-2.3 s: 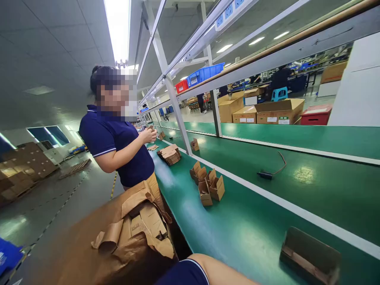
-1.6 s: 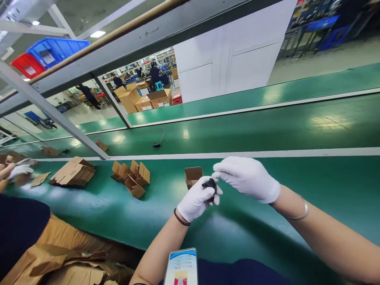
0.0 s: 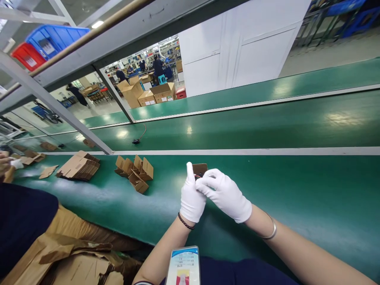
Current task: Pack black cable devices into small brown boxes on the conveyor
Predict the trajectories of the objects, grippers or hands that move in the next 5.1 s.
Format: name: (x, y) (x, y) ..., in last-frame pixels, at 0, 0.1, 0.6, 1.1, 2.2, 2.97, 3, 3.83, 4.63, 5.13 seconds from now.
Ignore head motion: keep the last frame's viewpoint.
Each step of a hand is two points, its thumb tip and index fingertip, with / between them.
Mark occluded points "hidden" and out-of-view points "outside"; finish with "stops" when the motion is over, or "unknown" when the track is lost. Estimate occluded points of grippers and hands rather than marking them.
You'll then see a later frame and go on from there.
small brown cardboard box: (200, 170) (200, 170) (200, 170) (194, 168) (195, 173) (208, 129) (207, 129) (140, 134) stops
small brown cardboard box: (139, 184) (139, 184) (139, 184) (139, 184) (139, 184) (125, 182) (125, 181) (115, 189) (195, 171) (197, 176)
left hand: (202, 183)/(187, 164) (201, 182)/(185, 164) (208, 187)/(186, 164) (201, 186)/(197, 173) (196, 187)/(190, 168) (131, 189)/(121, 184) (130, 190)/(121, 184) (108, 187)/(107, 183) (191, 174)/(185, 163) (198, 184)/(193, 169)
right hand: (198, 183)/(197, 186) (198, 180)/(198, 183) (200, 173)/(199, 176) (198, 178)/(199, 182) (200, 181)/(200, 185) (208, 134)/(208, 139) (208, 134)/(207, 139) (208, 175)/(206, 170) (203, 180)/(199, 164) (204, 183)/(199, 168)

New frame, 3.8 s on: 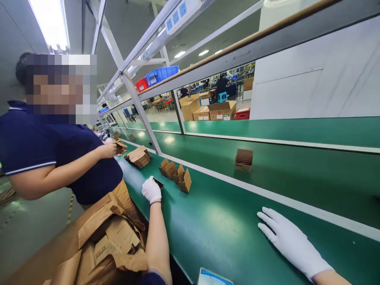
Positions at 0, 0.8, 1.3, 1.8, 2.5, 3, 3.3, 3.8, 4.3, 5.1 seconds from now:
small brown cardboard box: (157, 184) (244, 207) (243, 213) (244, 209) (225, 202) (219, 196) stops
black device with cable: hidden outside outside outside outside outside outside outside (257, 195) (223, 194)
left hand: (153, 180)/(153, 176) (235, 208)/(230, 191) (242, 225)/(239, 204) unknown
right hand: (261, 222)/(257, 214) (250, 224)/(249, 202) (251, 228)/(248, 206) (252, 223)/(252, 203) (249, 224)/(247, 206) (320, 202)/(319, 187) unknown

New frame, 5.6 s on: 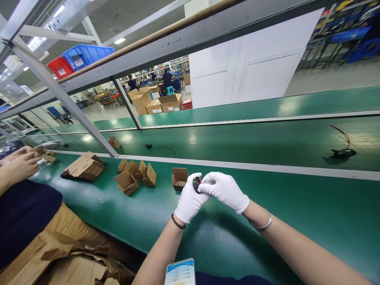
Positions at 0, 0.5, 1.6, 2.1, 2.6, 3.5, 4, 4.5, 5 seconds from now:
small brown cardboard box: (180, 179) (180, 179) (179, 175) (190, 155) (196, 141) (178, 142) stops
black device with cable: (197, 184) (184, 180) (175, 183) hidden hidden hidden hidden hidden hidden
small brown cardboard box: (148, 175) (148, 175) (148, 175) (148, 176) (173, 178) (191, 177) stops
black device with cable: hidden hidden hidden hidden hidden hidden hidden (221, 175) (202, 182)
left hand: (212, 191)/(200, 175) (194, 183)/(182, 172) (185, 190)/(179, 175) (152, 184)/(142, 175) (176, 183)/(174, 187) (242, 235)/(239, 219) (240, 224)/(236, 213) (235, 173)/(224, 166) (211, 182)/(207, 175)
right hand: (199, 184)/(202, 187) (189, 182)/(187, 181) unknown

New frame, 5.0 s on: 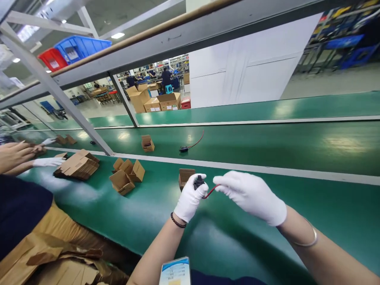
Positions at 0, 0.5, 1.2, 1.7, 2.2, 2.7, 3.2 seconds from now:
black device with cable: (199, 183) (182, 180) (198, 187) (191, 181) (193, 190) (189, 184) (184, 180)
left hand: (208, 183)/(204, 175) (192, 176)/(189, 175) (203, 191)/(200, 181) (193, 187)/(189, 175) (198, 192)/(194, 176) (193, 187)/(187, 172) (188, 187)/(183, 170)
right hand: (218, 183)/(212, 182) (207, 198)/(204, 200) (199, 189)/(199, 189) (193, 186)/(192, 187) (197, 185)/(193, 187) (193, 182)/(191, 180) (188, 182)/(188, 183)

